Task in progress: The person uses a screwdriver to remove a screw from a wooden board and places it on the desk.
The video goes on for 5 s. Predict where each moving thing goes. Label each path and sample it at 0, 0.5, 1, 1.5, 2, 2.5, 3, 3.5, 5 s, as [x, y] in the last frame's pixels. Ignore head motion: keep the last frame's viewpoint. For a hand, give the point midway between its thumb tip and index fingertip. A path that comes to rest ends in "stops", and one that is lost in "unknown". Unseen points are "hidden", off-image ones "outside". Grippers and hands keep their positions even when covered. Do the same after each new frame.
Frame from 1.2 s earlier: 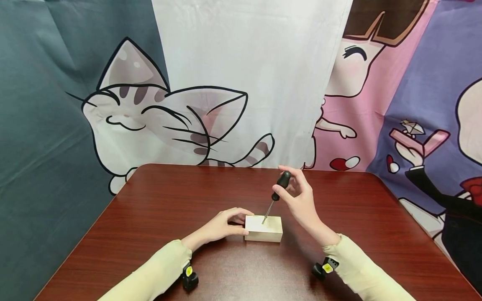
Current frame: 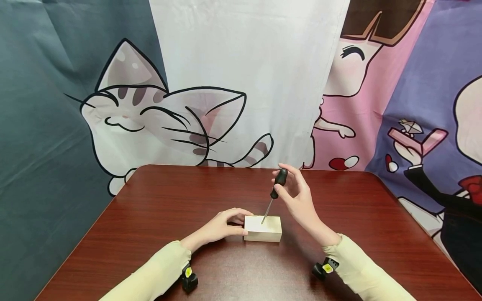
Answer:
black-handled screwdriver: [275, 192] [273, 191] [275, 191] [274, 191] [275, 192] [276, 192] [277, 191] [280, 188] [301, 201]
right hand: [277, 176] [278, 174] [278, 174] [278, 174] [277, 177] [280, 177] [282, 175] [288, 176] [312, 200]

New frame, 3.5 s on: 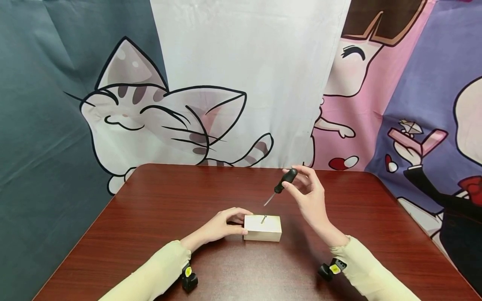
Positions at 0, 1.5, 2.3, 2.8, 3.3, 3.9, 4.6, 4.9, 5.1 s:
black-handled screwdriver: [280, 187] [301, 201] [306, 213] [305, 221] [305, 226] stops
left hand: [250, 224] [249, 224] [249, 224] [249, 224] [249, 224] [251, 219] [265, 218] [265, 222] [265, 223]
right hand: [288, 176] [312, 200] [315, 212] [310, 227] [310, 235] stops

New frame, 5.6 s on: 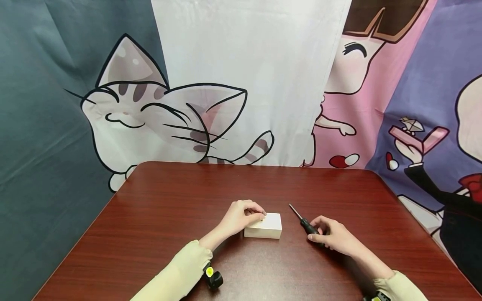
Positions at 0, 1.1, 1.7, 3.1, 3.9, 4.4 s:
small brass screw: [264, 215] [239, 202] [225, 206] [211, 213] [208, 215] [206, 216]
left hand: [265, 217] [239, 206] [225, 209] [210, 216] [206, 217] [205, 220]

